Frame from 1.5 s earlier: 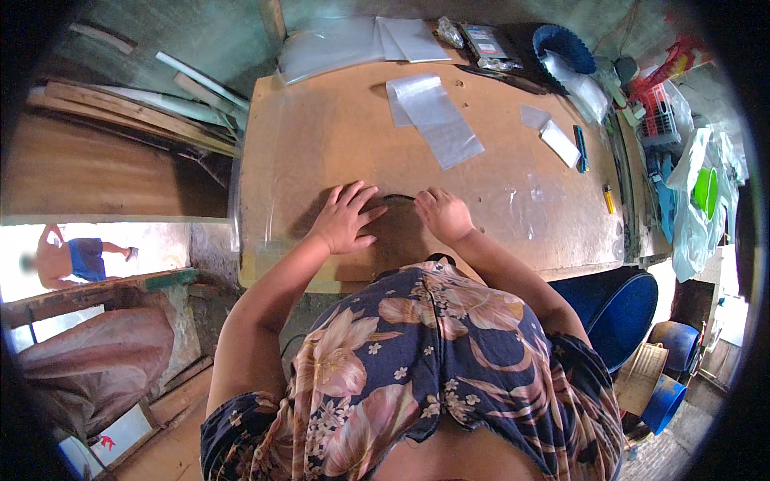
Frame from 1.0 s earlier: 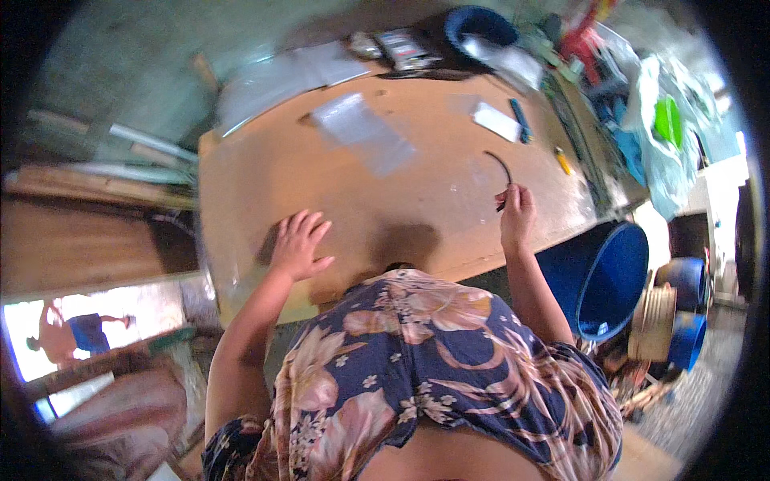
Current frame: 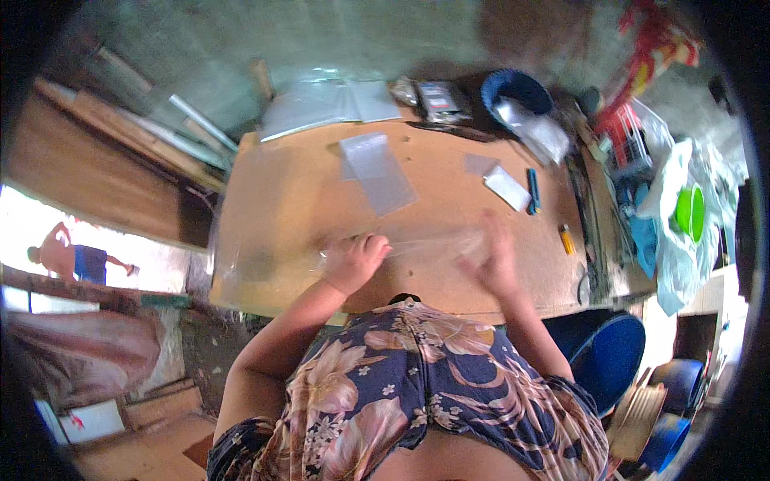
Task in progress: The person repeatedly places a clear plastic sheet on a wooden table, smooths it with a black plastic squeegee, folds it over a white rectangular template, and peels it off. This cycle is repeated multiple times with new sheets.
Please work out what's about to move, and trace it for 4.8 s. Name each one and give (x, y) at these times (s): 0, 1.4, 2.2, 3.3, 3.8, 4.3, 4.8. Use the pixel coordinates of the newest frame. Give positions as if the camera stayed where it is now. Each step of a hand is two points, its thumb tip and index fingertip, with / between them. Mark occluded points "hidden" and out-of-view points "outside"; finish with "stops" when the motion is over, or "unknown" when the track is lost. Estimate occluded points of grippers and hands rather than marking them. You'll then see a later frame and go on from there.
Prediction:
stack of long clear plastic sheets: (378, 173) (387, 173) (382, 220) (368, 141) stops
long clear plastic sheet: (409, 248) (253, 199) (245, 225) hidden hidden hidden hidden
long clear plastic sheet: hidden hidden hidden (449, 243) (433, 243) (402, 236) (402, 234)
left hand: (382, 251)/(379, 244) (270, 238)/(254, 218) (362, 229)/(363, 240) (424, 223)/(434, 215) (425, 236)/(430, 229) (383, 213)/(381, 208) (353, 195)/(342, 188)
right hand: (463, 258)/(483, 218) (403, 219)/(411, 202) (388, 220)/(391, 223) (470, 193)/(468, 202) (450, 189)/(451, 196) (463, 191)/(470, 193) (481, 224)/(487, 227)

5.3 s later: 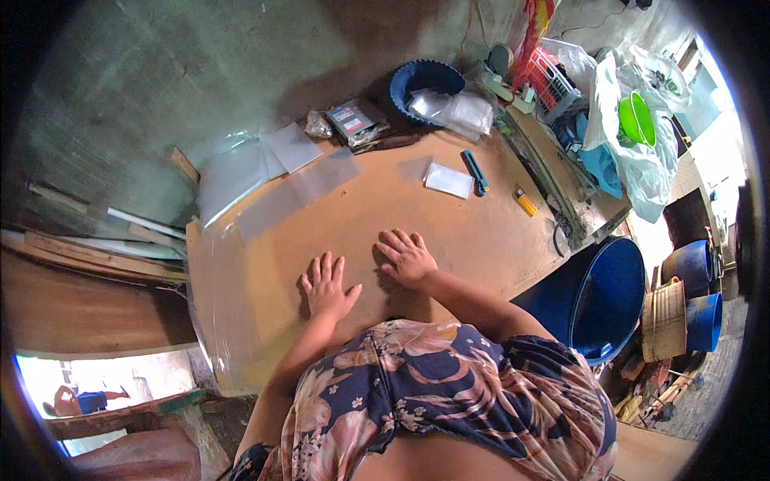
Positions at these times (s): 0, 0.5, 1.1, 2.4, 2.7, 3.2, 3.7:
long clear plastic sheet: (373, 262) (368, 263) (388, 267) (388, 267) (388, 267) (398, 255) (406, 255)
small clear plastic piece: hidden (411, 171) (406, 233) (414, 257) (411, 243) (416, 246) (422, 245)
left hand: (356, 288)/(340, 259) (334, 291)/(317, 262) (393, 231)/(385, 214) (390, 241)/(387, 237) (390, 235)/(384, 228) (401, 248)/(396, 230) (402, 248)/(397, 229)
right hand: (386, 268)/(380, 245) (414, 180)/(413, 179) (410, 223)/(406, 220) (430, 230)/(435, 223) (432, 229)/(437, 220) (435, 252)/(431, 234) (448, 245)/(448, 228)

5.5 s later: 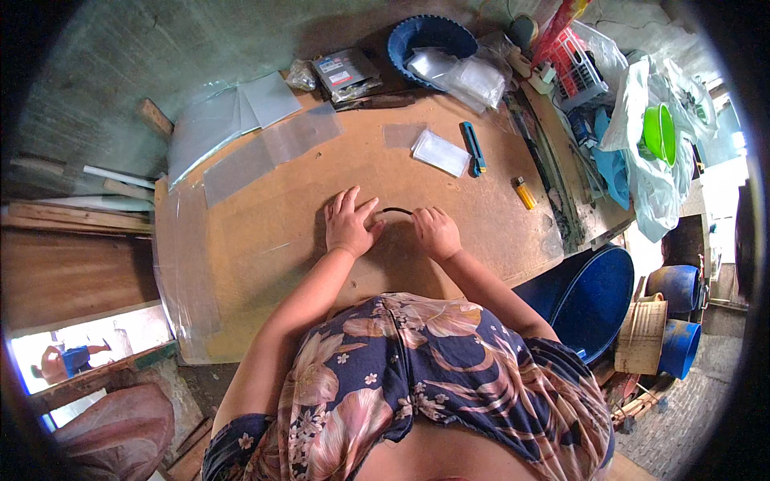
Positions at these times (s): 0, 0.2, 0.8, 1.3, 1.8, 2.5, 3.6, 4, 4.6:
curved black plastic squeegee strip: (404, 210) (405, 207) (475, 193) (486, 202) (482, 204) (505, 198) (350, 213) (333, 217) (234, 261)
long clear plastic sheet: (373, 234) (373, 231) (376, 230) (344, 236) (344, 236) (344, 236) (344, 236) (329, 236) (329, 242)
small clear plastic piece: hidden hidden hidden (401, 133) (397, 131) (264, 214) (248, 254) (252, 263) (252, 263)
left hand: (379, 223)/(374, 202) (379, 219)/(374, 197) (378, 217)/(375, 196) (393, 168)/(395, 150) (383, 130)/(379, 129) (251, 196)/(252, 203) (235, 260)/(228, 258) (244, 263)/(238, 245) (243, 267)/(239, 248)
right hand: (415, 219)/(417, 217) (417, 216)/(420, 213) (479, 204)/(478, 205) (488, 215)/(489, 210) (485, 218)/(487, 213) (500, 209)/(501, 203) (354, 235)/(362, 211) (358, 228)/(351, 218) (269, 255)/(266, 247)

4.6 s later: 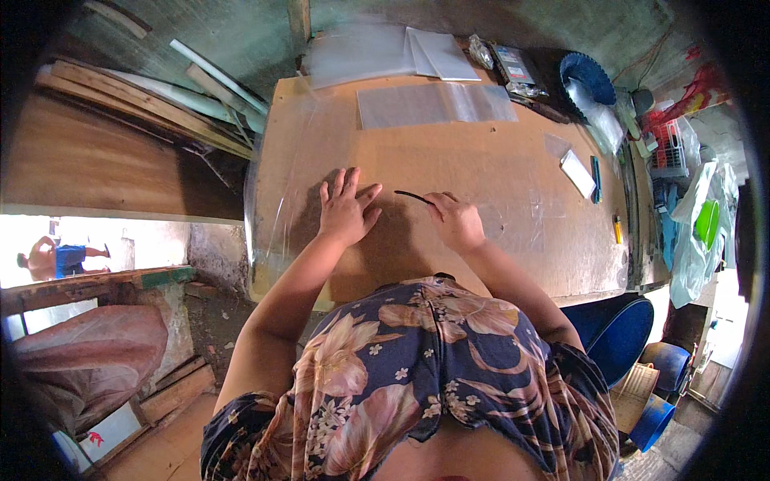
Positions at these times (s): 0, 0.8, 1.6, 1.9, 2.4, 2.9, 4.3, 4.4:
curved black plastic squeegee strip: (421, 198) (405, 200) (491, 182) (604, 242) (622, 270) stops
long clear plastic sheet: (415, 216) (415, 216) (421, 211) (437, 217) (466, 228) (464, 229) (223, 146) (279, 166)
left hand: (376, 210)/(377, 188) (375, 211)/(377, 189) (374, 212)/(377, 188) (375, 222)/(378, 196) (453, 263)/(460, 232) (479, 266)/(488, 239) (174, 221)/(171, 188) (233, 227)/(234, 199)
right hand: (432, 207)/(429, 198) (415, 208)/(412, 200) (489, 194)/(490, 187) (594, 248)/(598, 246) (615, 277)/(617, 276) (515, 255)/(511, 239) (278, 79)/(269, 71) (301, 99)/(293, 91)

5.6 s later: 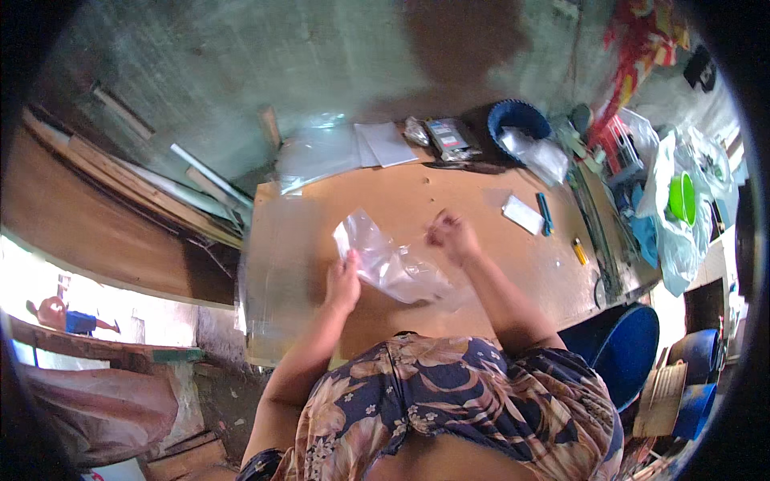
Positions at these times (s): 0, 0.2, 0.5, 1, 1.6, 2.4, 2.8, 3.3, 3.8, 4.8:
stack of long clear plastic sheets: (391, 265) (371, 261) (362, 196) (371, 205) stops
long clear plastic sheet: hidden (496, 211) (581, 214) (508, 235) (477, 288) (454, 289) (444, 290) (440, 289) (437, 296) (449, 298)
left hand: (353, 251)/(360, 263) (321, 232)/(326, 235) (309, 189)/(309, 195) (489, 260)/(490, 246) (439, 278)/(430, 270) (407, 260)/(400, 270) (385, 268)/(375, 259) (413, 306)/(406, 276) (402, 305)/(406, 271) (496, 275)/(494, 268)
right hand: (427, 226)/(432, 228) (536, 204)/(538, 211) (582, 220)/(578, 225) (502, 238)/(504, 246) (536, 227)/(535, 237) (506, 265)/(508, 273) (502, 275)/(515, 267) (492, 258)/(487, 263) (447, 306)/(443, 286) (516, 272)/(509, 271)

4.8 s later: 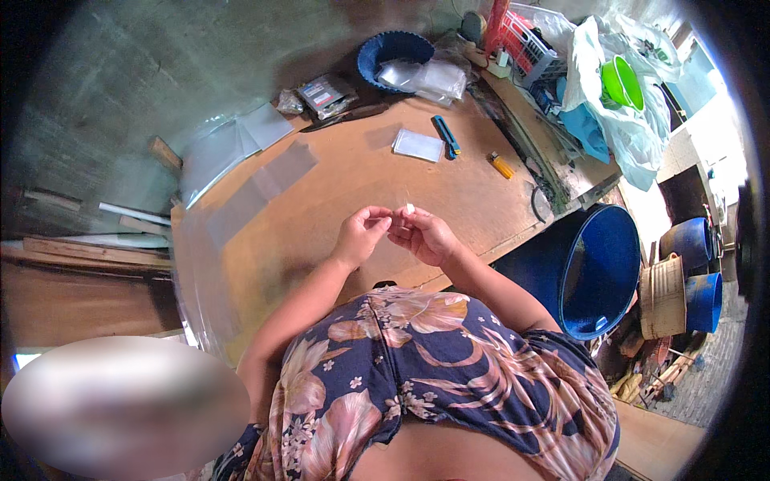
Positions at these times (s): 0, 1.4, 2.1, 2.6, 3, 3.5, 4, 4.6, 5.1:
curved black plastic squeegee strip: (533, 202) (533, 202) (536, 195) (427, 215) (412, 216) (414, 218) (495, 189) stops
long clear plastic sheet: (343, 259) (392, 239) (391, 233) (392, 234) (392, 234) (391, 234) (389, 229) (384, 221) (384, 221)
small clear plastic piece: hidden hidden hidden hidden hidden hidden (382, 135) (383, 141) (354, 168)
left hand: (387, 221)/(387, 213) (393, 231)/(389, 208) (393, 232)/(389, 209) (395, 231)/(390, 209) (395, 230)/(390, 208) (396, 231)/(390, 208) (396, 239)/(393, 216) (371, 158)/(369, 155) (339, 160)/(339, 158)
right hand: (408, 211)/(398, 212) (426, 240)/(425, 219) (534, 204)/(540, 204) (438, 220)/(439, 217) (423, 222)/(426, 219) (427, 225)/(429, 222) (498, 197)/(495, 202) stops

